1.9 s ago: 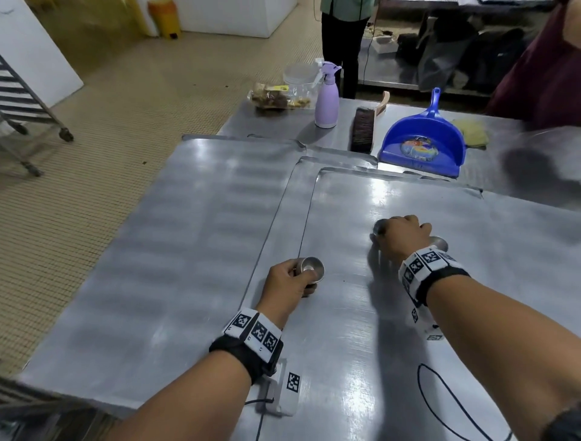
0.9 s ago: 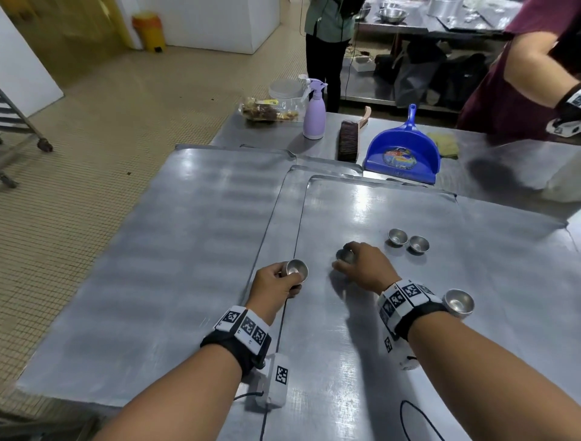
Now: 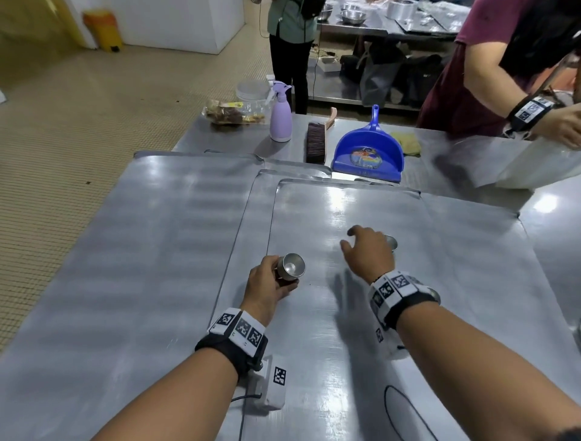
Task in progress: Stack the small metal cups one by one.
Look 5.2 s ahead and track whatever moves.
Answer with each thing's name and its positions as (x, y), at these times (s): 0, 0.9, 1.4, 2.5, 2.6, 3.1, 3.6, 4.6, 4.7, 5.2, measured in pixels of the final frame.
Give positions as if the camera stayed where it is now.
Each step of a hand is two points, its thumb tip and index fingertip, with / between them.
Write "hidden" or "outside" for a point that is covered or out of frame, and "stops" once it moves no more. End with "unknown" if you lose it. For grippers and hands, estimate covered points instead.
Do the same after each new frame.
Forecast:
small metal cup stack: (289, 270) (279, 274) (279, 277) (276, 276) (275, 275) (271, 286) (284, 291) (347, 312) (347, 318) (382, 344)
small metal cup: hidden (315, 268) (288, 274) hidden hidden hidden hidden hidden hidden hidden
small metal cup: (390, 243) (390, 243) (390, 243) (356, 244) (342, 251) (311, 288) (293, 291) hidden hidden hidden
small metal cup stack: (424, 301) (424, 301) (424, 301) (424, 301) (424, 301) (424, 301) (424, 301) (424, 305) (423, 309) (453, 366)
left hand: (278, 258)/(288, 263) (279, 279)/(281, 274) (269, 267)/(284, 273) (275, 281)/(277, 277) (275, 282)/(276, 277) (271, 290)/(273, 286) (274, 280)/(289, 288) (376, 327)/(359, 314) (374, 335)/(360, 319) (404, 377)/(391, 344)
right hand: (344, 239)/(350, 233) (312, 276)/(315, 268) (277, 284)/(287, 257) (357, 252)/(361, 253) (338, 256)/(344, 247) (306, 294)/(312, 281) (278, 305)/(289, 275) (414, 319)/(420, 297) (414, 326)/(418, 298) (438, 384)/(446, 347)

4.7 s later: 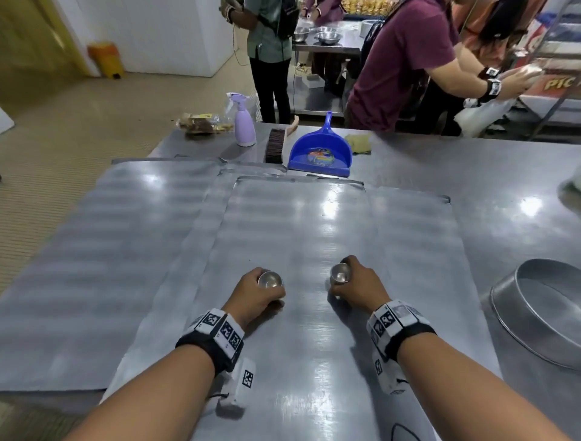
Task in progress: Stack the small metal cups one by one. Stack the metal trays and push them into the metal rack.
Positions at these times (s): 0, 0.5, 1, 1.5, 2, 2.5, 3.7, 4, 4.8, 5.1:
small metal cup stack: (269, 281) (293, 299) (416, 348) (562, 403) outside outside outside stops
small metal cup stack: (340, 274) (355, 317) (477, 392) outside outside outside outside stops
round metal cake pan: (546, 312) (546, 312) (546, 312) (546, 312) (546, 312) (546, 312) (538, 308) (563, 336) (578, 342) (578, 342)
left hand: (287, 291)/(280, 281) (305, 322)/(299, 297) (431, 384)/(420, 347) outside/(566, 400) outside outside (566, 334)/(529, 308) outside/(560, 338) (403, 315)/(381, 309) (259, 314)/(239, 299)
right hand: (333, 289)/(340, 267) (342, 332)/(354, 303) (442, 394)/(467, 375) outside outside outside outside outside (485, 310)/(478, 301) (393, 305)/(402, 292)

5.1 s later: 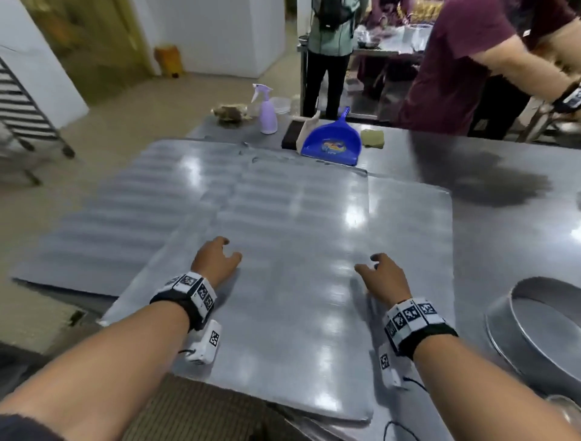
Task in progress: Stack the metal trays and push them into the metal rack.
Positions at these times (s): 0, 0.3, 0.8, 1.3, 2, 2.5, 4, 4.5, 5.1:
flat metal tray: (295, 255) (283, 251) (283, 250) (285, 258) (337, 254) (355, 255) (349, 253) (356, 272) (348, 265)
flat metal tray: (413, 259) (413, 259) (413, 259) (413, 259) (413, 259) (413, 259) (308, 394) (321, 402) (313, 388)
left hand: (240, 254)/(228, 244) (210, 252)/(198, 239) (213, 251)/(206, 245) (208, 264)/(203, 251) (263, 254)/(256, 235) (278, 257)/(277, 242) (251, 292)/(240, 285) (243, 366)/(242, 345) (218, 348)/(217, 310)
right hand: (357, 265)/(371, 258) (351, 272)/(366, 267) (351, 273)/(371, 264) (360, 291)/(380, 286) (411, 304)/(441, 305) (437, 304)/(451, 300) (423, 384)/(433, 378) (403, 426)/(430, 413) (428, 438)/(440, 418)

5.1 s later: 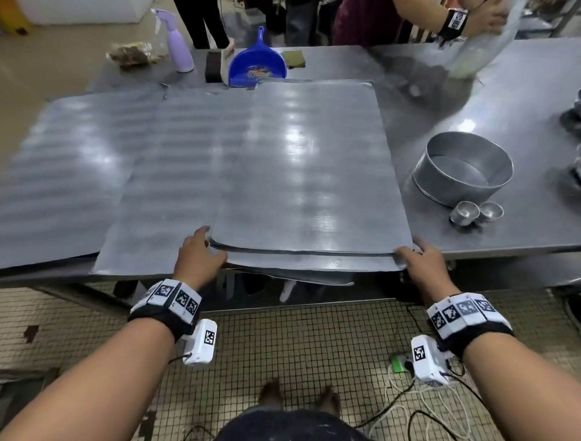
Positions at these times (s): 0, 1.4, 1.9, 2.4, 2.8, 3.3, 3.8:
flat metal tray: (311, 155) (328, 201) (338, 207) (329, 204) (316, 203) (314, 202) (333, 212)
flat metal tray: (309, 262) (341, 328) (343, 336) (340, 334) (324, 331) (323, 323) (364, 350)
left hand: (223, 254)/(208, 229) (250, 303)/(225, 275) (292, 349)/(271, 318) (293, 343)/(272, 335) (285, 338)/(265, 334) (236, 275)/(215, 263) (270, 300)/(242, 288)
right hand: (396, 251)/(401, 239) (420, 285)/(432, 264) (385, 347)/(388, 321) (384, 336)/(391, 325) (375, 333)/(384, 327) (405, 269)/(413, 262) (428, 263)/(432, 258)

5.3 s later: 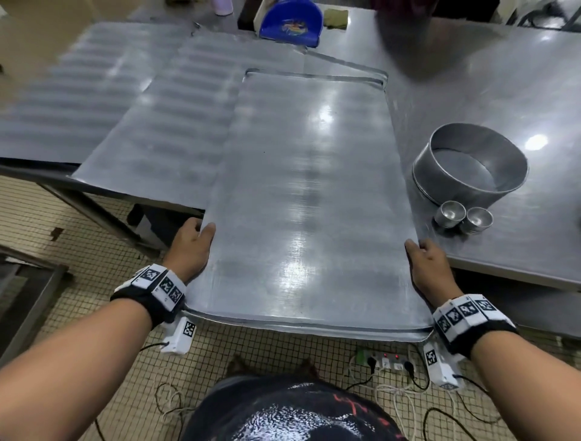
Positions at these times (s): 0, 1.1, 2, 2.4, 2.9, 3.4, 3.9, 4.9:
flat metal tray: (311, 182) outside outside outside outside outside outside outside
flat metal tray: (307, 329) (128, 221) outside outside outside outside outside outside
left hand: (213, 222)/(211, 228) outside outside outside outside outside outside outside
right hand: (407, 239)/(408, 253) (184, 59)/(210, 66) outside outside outside outside outside outside

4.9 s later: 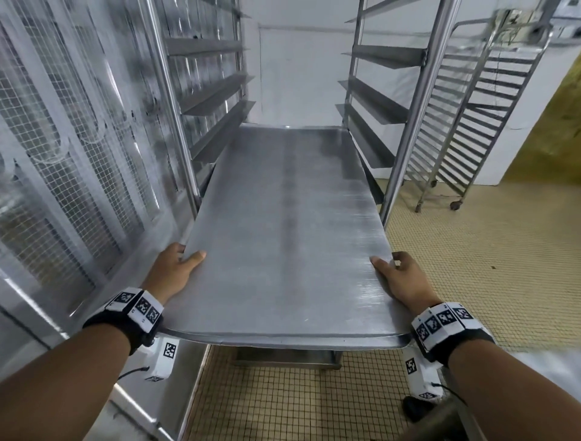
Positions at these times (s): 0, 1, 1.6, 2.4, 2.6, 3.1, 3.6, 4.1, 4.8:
flat metal tray: (290, 214) (287, 184) (289, 186) (296, 192) (292, 183) (288, 162) (283, 148) (283, 142) (323, 153)
flat metal tray: (288, 341) (288, 270) (287, 264) (295, 266) (292, 256) (289, 221) (287, 200) (289, 191) (314, 189)
left hand: (205, 252)/(191, 254) (216, 207)/(211, 215) (271, 272)/(264, 258) (267, 266)/(264, 253) (266, 257)/(264, 246) (270, 222)/(267, 220) (272, 201)/(270, 199) (275, 190)/(273, 190) (410, 275)/(407, 279)
right hand: (375, 256)/(388, 258) (364, 211)/(374, 219) (297, 267)/(310, 264) (325, 268)/(320, 259) (321, 259)/(318, 251) (312, 226)/(319, 223) (309, 203)/(315, 201) (310, 193)/(318, 193) (439, 307)/(441, 320)

